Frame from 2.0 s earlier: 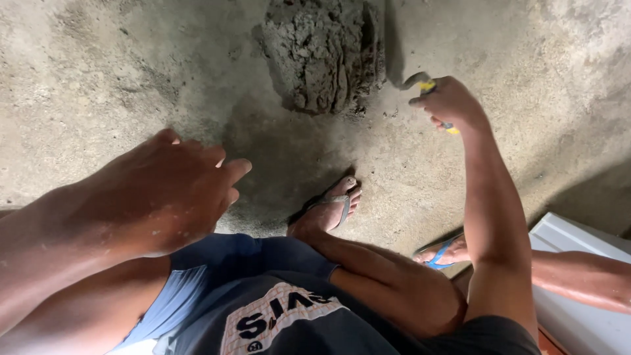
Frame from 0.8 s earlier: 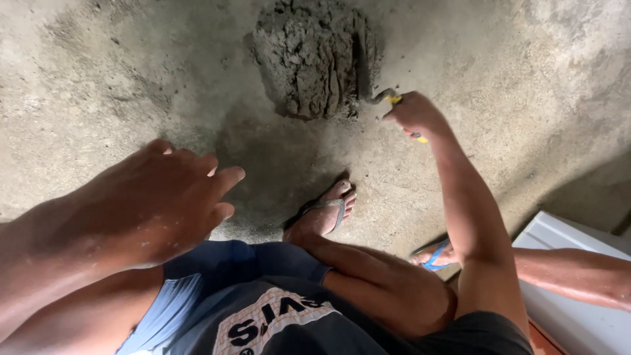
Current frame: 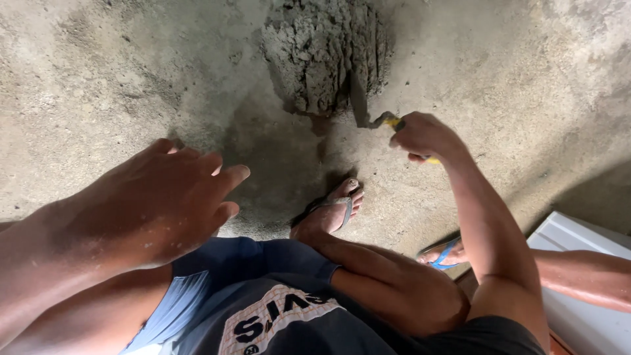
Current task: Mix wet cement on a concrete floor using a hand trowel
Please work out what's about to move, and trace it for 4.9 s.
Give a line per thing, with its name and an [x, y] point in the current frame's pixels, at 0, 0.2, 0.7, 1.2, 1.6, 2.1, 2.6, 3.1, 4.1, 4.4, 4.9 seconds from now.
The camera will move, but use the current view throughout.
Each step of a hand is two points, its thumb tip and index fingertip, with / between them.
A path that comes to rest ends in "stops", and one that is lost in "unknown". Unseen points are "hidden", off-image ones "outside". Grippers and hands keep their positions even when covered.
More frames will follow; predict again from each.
hand trowel with yellow and black handle: [367, 118] [374, 74] [348, 133] [337, 66] [339, 153] [325, 121] [318, 62] [314, 107] [293, 64] [395, 50] [291, 99]
left hand: [233, 205]/[231, 185] [236, 209]/[231, 192] [236, 209]/[234, 184] [241, 213]/[230, 192] [237, 213]/[227, 190] [240, 218]/[233, 188] [248, 211]/[244, 190] [247, 210]/[238, 193] [255, 212]/[252, 187] [248, 208]/[237, 189] [258, 209]/[259, 183]
right hand: [394, 145]/[398, 148] [411, 106]/[396, 97] [379, 151]/[360, 137] [364, 99]/[357, 91] [380, 166]/[377, 164] [354, 144]/[337, 126] [349, 100]/[351, 103] [352, 131]/[344, 123] [301, 96]/[299, 106] [393, 79]/[386, 85] [307, 121]/[305, 130]

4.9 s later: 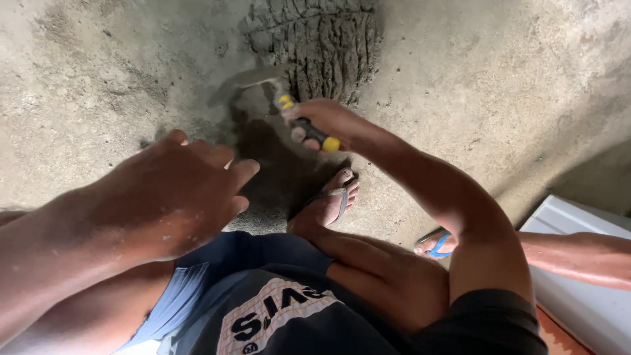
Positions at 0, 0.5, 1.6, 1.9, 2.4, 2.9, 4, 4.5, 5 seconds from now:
hand trowel with yellow and black handle: [275, 87] [390, 66] [313, 125] [377, 100] [340, 77] [417, 65] [376, 34] [358, 22] [452, 28]
left hand: [242, 199]/[242, 173] [227, 202]/[210, 188] [233, 201]/[228, 172] [222, 205]/[207, 185] [227, 203]/[224, 177] [220, 204]/[221, 173] [231, 203]/[228, 180] [230, 201]/[225, 178] [224, 195]/[219, 178]
right hand: [292, 110]/[291, 119] [386, 102]/[381, 109] [333, 149]/[333, 158] [390, 128]/[389, 138] [351, 109]/[350, 124] [422, 94]/[419, 102] [373, 55]/[370, 71] [362, 43]/[360, 59] [453, 38]/[446, 51]

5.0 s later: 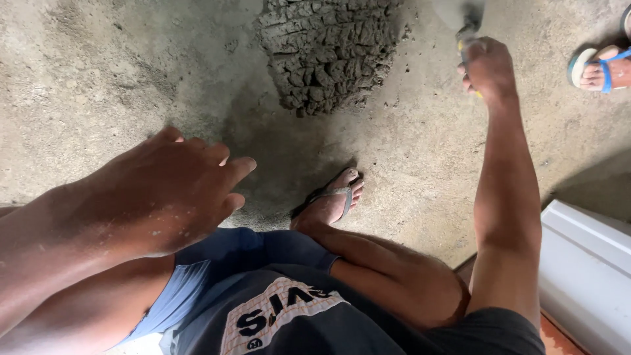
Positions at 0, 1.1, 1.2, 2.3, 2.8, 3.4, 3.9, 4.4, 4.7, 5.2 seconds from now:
hand trowel with yellow and black handle: [466, 28] [486, 34] [506, 27] [372, 68] [367, 46] [360, 17] [435, 82] [387, 67] [362, 70] [461, 94]
left hand: [239, 194]/[233, 177] [242, 193]/[243, 167] [240, 193]/[237, 172] [243, 199]/[241, 174] [230, 222]/[234, 181] [243, 214]/[247, 173] [232, 206]/[226, 179] [245, 201]/[258, 162] [311, 180]/[325, 122] [255, 193]/[261, 139]
right hand: [468, 37]/[459, 51] [477, 77]/[476, 60] [491, 68]/[491, 57] [389, 95]/[386, 85] unknown

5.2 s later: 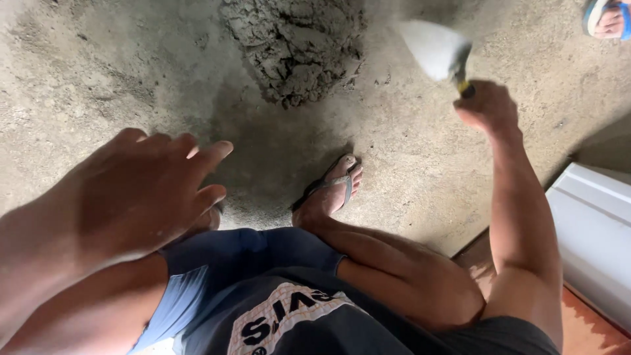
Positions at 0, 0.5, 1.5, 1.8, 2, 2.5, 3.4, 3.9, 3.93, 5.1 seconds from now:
hand trowel with yellow and black handle: [452, 63] [342, 92] outside outside outside [433, 39] [287, 32] [302, 32] [303, 31] [264, 27]
left hand: [222, 201]/[225, 142] [227, 232]/[235, 178] [206, 227]/[207, 182] [220, 225]/[219, 187] [225, 218]/[224, 178] [193, 216]/[178, 201] [283, 74]/[274, 81] [314, 83]/[298, 80] [313, 84]/[296, 78] [259, 72]/[259, 45]
right hand: [465, 108]/[464, 108] [355, 127]/[358, 130] outside/[496, 2] outside outside [431, 87]/[431, 87] [282, 137]/[291, 113] [382, 31]/[389, 51] [384, 30]/[395, 47] outside

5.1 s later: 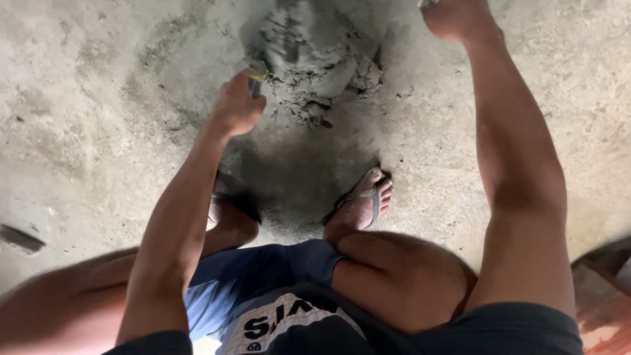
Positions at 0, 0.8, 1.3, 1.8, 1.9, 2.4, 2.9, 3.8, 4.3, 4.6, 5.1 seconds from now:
hand trowel with yellow and black handle: [264, 65] [271, 96] [283, 83] [228, 36] [219, 39] [378, 5] [360, 89] [327, 56] [313, 63] [318, 17] outside
left hand: [262, 101]/[264, 79] [265, 143]/[261, 116] [282, 126]/[272, 102] [274, 131]/[253, 114] [285, 160]/[248, 121] [225, 234]/[216, 194] [185, 206]/[187, 176] [193, 189]/[176, 173] [178, 188]/[165, 178] [178, 192]/[162, 183] [182, 202]/[182, 169]
right hand: outside [381, 11]/[393, 26] [359, 43]/[356, 51] [238, 83]/[242, 98] [225, 74]/[239, 90] [385, 45]/[402, 67] [363, 114]/[374, 127] [337, 69]/[341, 66] [324, 78]/[332, 77] [359, 28]/[372, 52] [321, 8]/outside

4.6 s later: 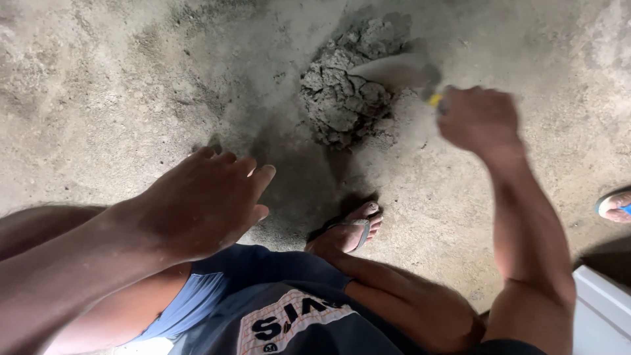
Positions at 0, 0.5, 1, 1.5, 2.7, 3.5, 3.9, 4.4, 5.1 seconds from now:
hand trowel with yellow and black handle: [418, 79] [390, 31] [419, 89] [401, 99] [426, 104] [399, 122] [391, 112] [458, 37] [392, 63]
left hand: [269, 211]/[248, 195] [268, 222]/[268, 183] [268, 201]/[264, 176] [265, 192]/[263, 168] [263, 216]/[259, 186] [259, 241]/[252, 212] [264, 227]/[258, 198] [278, 242]/[266, 208] [286, 238]/[280, 199]
right hand: [455, 106]/[453, 126] [410, 65]/[419, 61] [443, 120]/[442, 122] [403, 112]/[414, 138] [438, 131]/[443, 124] [395, 153]/[398, 153] [384, 143]/[396, 138] [456, 79]/[467, 71] [411, 105]/[408, 109]

